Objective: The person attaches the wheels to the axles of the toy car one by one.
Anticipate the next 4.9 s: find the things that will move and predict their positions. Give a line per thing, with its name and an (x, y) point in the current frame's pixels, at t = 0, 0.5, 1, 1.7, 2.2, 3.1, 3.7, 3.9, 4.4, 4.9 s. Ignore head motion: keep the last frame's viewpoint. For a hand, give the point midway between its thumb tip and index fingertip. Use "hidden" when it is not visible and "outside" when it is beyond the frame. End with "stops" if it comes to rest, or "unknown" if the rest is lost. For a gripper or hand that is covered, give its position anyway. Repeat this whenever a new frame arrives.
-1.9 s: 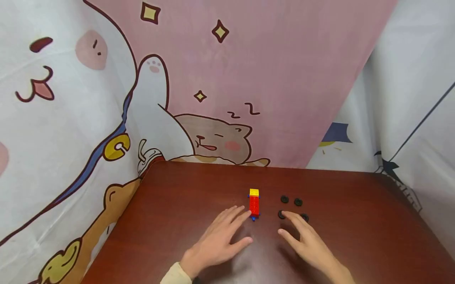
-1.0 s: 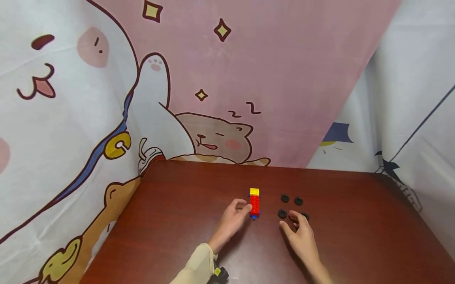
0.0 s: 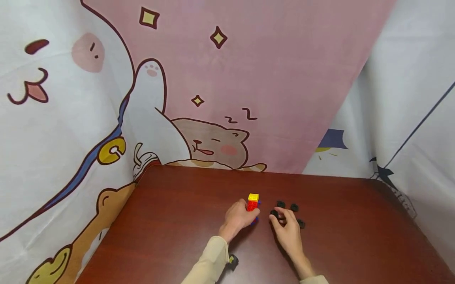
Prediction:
red, yellow and blue toy car: (253, 206) (247, 171) (251, 154) stops
black toy wheel: (274, 214) (264, 169) (269, 158) (258, 164) (256, 165) (258, 168) stops
left hand: (257, 210) (252, 175) (255, 157) (259, 158) stops
right hand: (278, 212) (269, 170) (271, 160) (260, 167) (259, 166) (262, 161) stops

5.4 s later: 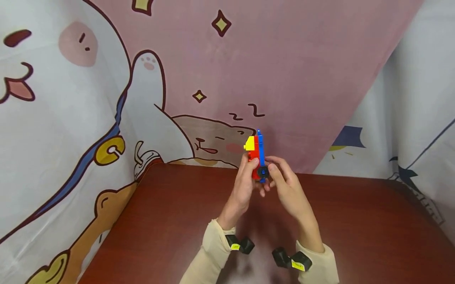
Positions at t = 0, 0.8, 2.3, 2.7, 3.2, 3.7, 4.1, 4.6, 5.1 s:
red, yellow and blue toy car: (257, 155) (273, 167) (270, 179) (273, 180) (272, 179) (270, 179) stops
black toy wheel: (263, 171) (278, 183) (276, 194) (278, 195) (277, 195) (276, 195) (275, 193) (275, 193) (270, 194)
black toy wheel: hidden hidden (310, 227) (310, 227) (309, 227) (295, 208) (295, 169) (281, 161) (278, 165)
left hand: (265, 157) (277, 164) (274, 164) (277, 165) (276, 165) (276, 164) stops
right hand: (273, 163) (281, 164) (321, 228) (317, 230) (314, 227) (301, 207) (300, 170) (286, 161) (281, 165)

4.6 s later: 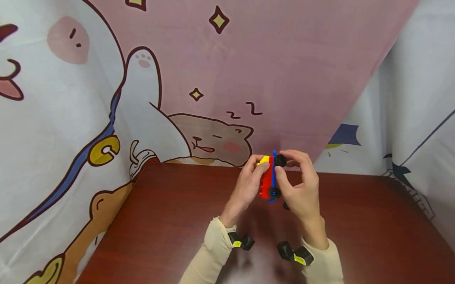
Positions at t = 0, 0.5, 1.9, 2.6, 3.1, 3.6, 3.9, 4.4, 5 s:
red, yellow and blue toy car: (269, 177) (267, 178) (268, 180) (269, 181) (270, 181) (266, 178) (264, 176) (265, 169) (276, 161)
black toy wheel: (274, 192) (269, 194) (272, 196) (270, 198) (272, 199) (271, 195) (272, 192) (276, 186) (288, 177)
black toy wheel: (280, 161) (277, 165) (271, 166) (271, 167) (272, 166) (271, 165) (271, 163) (274, 158) (289, 148)
left hand: (273, 162) (271, 162) (273, 164) (273, 166) (274, 166) (269, 163) (264, 162) (264, 158) (271, 157)
right hand: (285, 161) (280, 165) (277, 162) (277, 161) (277, 162) (283, 161) (283, 173) (273, 184) (281, 175)

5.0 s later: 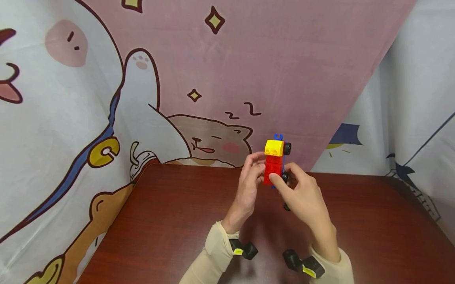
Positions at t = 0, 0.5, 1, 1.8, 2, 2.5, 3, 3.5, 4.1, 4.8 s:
black toy wheel: (286, 177) (286, 177) (281, 175) hidden hidden hidden hidden (258, 174) stops
black toy wheel: (287, 148) (286, 148) (280, 146) (273, 146) (271, 146) (267, 146) (263, 148) (258, 146) stops
right hand: (279, 175) (279, 175) (284, 178) (280, 180) (282, 177) (280, 175) (281, 176) (296, 168) (305, 177) (307, 210)

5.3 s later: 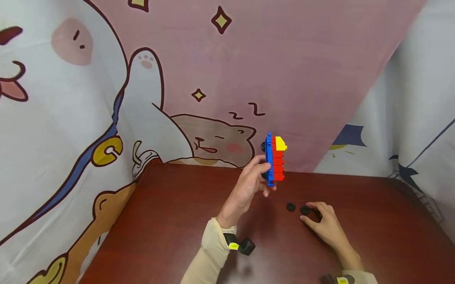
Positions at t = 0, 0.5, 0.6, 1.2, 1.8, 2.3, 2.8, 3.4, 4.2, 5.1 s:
red, yellow and blue toy car: (275, 159) (280, 162) (280, 162) (284, 163) (284, 162) (284, 161) (283, 161) (288, 161) (291, 159) (302, 182)
black toy wheel: (264, 174) (269, 178) (269, 178) (272, 179) (273, 177) hidden hidden hidden hidden (287, 193)
black toy wheel: (264, 147) (268, 149) (268, 149) (272, 151) (272, 149) (273, 149) (271, 147) (277, 148) (280, 147) (293, 166)
black toy wheel: (305, 210) (304, 210) (306, 208) (304, 175) (284, 176) (282, 177) (278, 176) (281, 177) (282, 178) (297, 198)
left hand: (278, 162) (281, 164) (281, 164) (284, 165) (285, 165) (287, 168) (284, 167) (291, 169) (292, 167) (298, 178)
right hand: (309, 211) (308, 210) (309, 208) (305, 177) (288, 177) (285, 179) (301, 165) (289, 170) (291, 171) (312, 172)

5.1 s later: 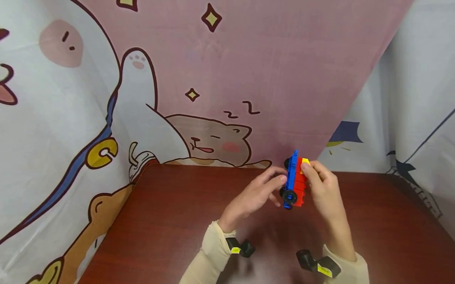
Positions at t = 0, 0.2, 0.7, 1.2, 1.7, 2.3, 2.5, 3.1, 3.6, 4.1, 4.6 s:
red, yellow and blue toy car: (296, 181) (290, 184) (279, 182) (278, 180) (274, 176) (275, 176) (274, 176) (273, 179) (272, 181) (270, 184) (274, 185)
black toy wheel: (282, 192) (278, 196) (268, 194) hidden hidden hidden hidden hidden hidden hidden hidden
black toy wheel: (287, 164) (279, 168) (267, 166) (267, 165) (264, 162) (265, 163) (263, 162) (262, 165) (263, 166) hidden hidden
black toy wheel: (290, 197) (284, 201) (274, 197) (272, 195) (268, 190) (269, 190) (270, 190) (268, 193) (267, 195) (264, 196) (270, 199)
black toy wheel: (286, 206) (286, 206) (286, 206) (286, 206) (286, 206) (286, 203) (287, 200) (291, 168) (278, 168) (271, 169) (270, 170)
left hand: (293, 176) (286, 170) (278, 166) (278, 164) (273, 161) (273, 161) (272, 161) (275, 164) (274, 165) (277, 166) (279, 167)
right hand: (307, 170) (300, 172) (301, 169) (298, 196) (296, 207) (293, 203) (294, 199) (301, 166) (287, 166) (278, 169) (278, 171)

